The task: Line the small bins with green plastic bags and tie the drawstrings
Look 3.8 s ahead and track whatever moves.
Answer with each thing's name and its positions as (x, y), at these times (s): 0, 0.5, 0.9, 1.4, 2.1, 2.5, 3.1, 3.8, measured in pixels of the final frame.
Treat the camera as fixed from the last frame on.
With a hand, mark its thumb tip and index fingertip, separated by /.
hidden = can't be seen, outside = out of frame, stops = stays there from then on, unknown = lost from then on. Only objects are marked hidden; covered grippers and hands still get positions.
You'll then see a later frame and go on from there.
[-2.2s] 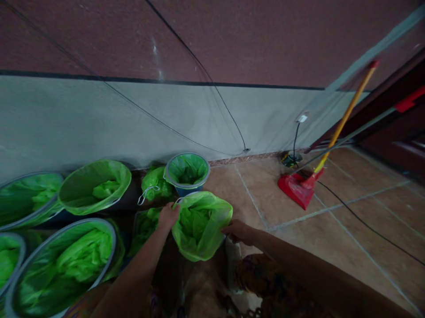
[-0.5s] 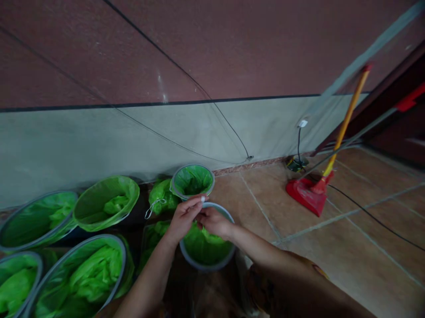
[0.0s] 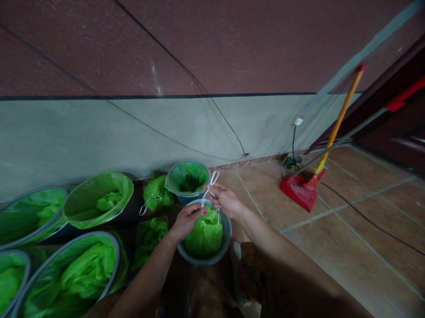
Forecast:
left hand: (205, 209)/(207, 214) (218, 226)/(218, 233) (204, 209)/(204, 217) (202, 216)/(207, 218) (199, 210)/(204, 210) (193, 215)/(197, 217) (200, 207)/(199, 218) (206, 210)/(204, 216)
right hand: (206, 185)/(207, 189) (204, 186)/(202, 183) (207, 212)/(207, 218) (207, 212)/(201, 211) (205, 211)/(205, 212) (217, 209)/(223, 214) (207, 211)/(214, 219) (199, 217)/(197, 219)

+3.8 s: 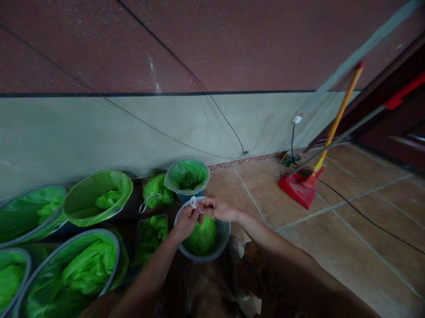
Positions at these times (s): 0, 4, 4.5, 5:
filled green drawstring bag: (201, 235) (118, 186) stops
empty green plastic bag: (152, 237) (152, 237) (152, 237) (144, 244)
left hand: (205, 207)/(203, 213) (87, 198)/(96, 198) (77, 196)/(89, 198) (63, 208)/(73, 208)
right hand: (198, 214)/(197, 216) (146, 188)/(153, 176) unknown

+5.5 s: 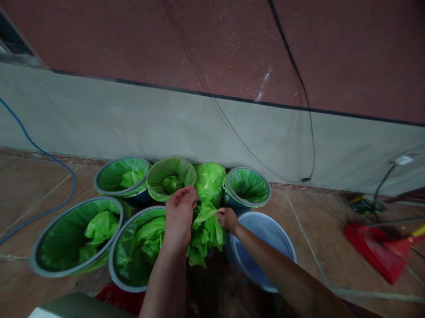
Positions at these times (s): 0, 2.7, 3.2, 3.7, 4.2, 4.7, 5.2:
empty green plastic bag: (206, 231) (173, 182) (174, 180) (190, 174) hidden hidden hidden
clear plastic box of bags: (206, 256) (208, 233) (203, 238) (199, 239) (193, 223) stops
left hand: (199, 190)/(196, 190) (156, 184)/(146, 182) (158, 183)/(146, 181) (170, 183)/(163, 182) (243, 217)/(240, 208) unknown
right hand: (214, 209)/(218, 214) (190, 232)/(192, 229) (205, 250)/(205, 237) (202, 241)/(202, 237) (281, 213)/(267, 212) (409, 248)/(388, 235) outside

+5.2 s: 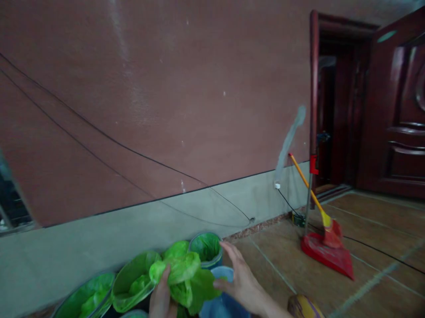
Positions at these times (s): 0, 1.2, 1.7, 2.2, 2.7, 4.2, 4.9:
empty green plastic bag: (186, 279) (223, 276) (216, 265) (197, 281) (200, 302) (204, 316) (239, 289)
left hand: (179, 261)/(182, 257) (194, 262)/(190, 258) (158, 259)/(156, 250) unknown
right hand: (220, 275)/(222, 242) (219, 231)/(217, 237) (242, 227)/(242, 231) (240, 222)/(241, 227) (209, 262)/(207, 261) (226, 231)/(228, 234) (242, 216)/(244, 220)

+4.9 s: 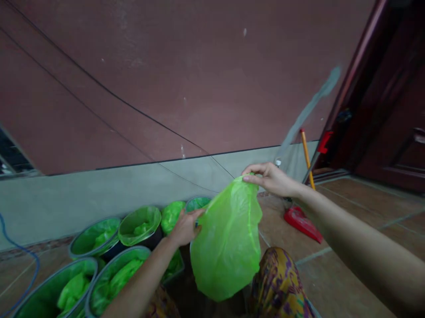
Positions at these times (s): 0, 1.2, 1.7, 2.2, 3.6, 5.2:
empty green plastic bag: (227, 240) (242, 222) (205, 253) (198, 230) (208, 213) (206, 176)
right hand: (243, 179)/(243, 184) (264, 166)/(261, 173) (261, 170)/(261, 174) (254, 176)/(259, 180) (258, 203)/(256, 200) (282, 187)/(270, 177)

